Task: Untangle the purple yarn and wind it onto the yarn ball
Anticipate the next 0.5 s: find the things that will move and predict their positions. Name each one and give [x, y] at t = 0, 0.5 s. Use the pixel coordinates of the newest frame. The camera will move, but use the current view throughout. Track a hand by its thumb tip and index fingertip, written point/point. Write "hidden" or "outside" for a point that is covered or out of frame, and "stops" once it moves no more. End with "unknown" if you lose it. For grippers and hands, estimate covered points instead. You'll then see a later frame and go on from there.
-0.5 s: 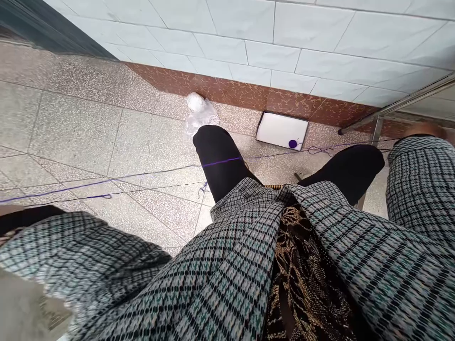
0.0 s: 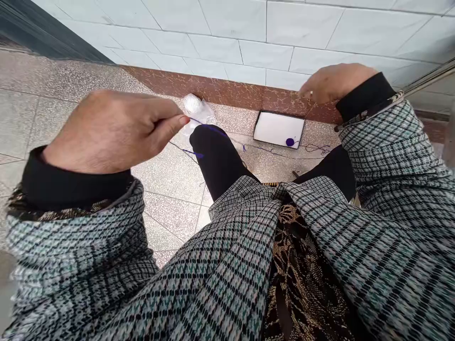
purple yarn strand: [226, 137] [253, 126]
left hand: [174, 115]/[167, 128] [232, 115]/[216, 118]
right hand: [313, 95]/[299, 95] [232, 112]/[242, 130]

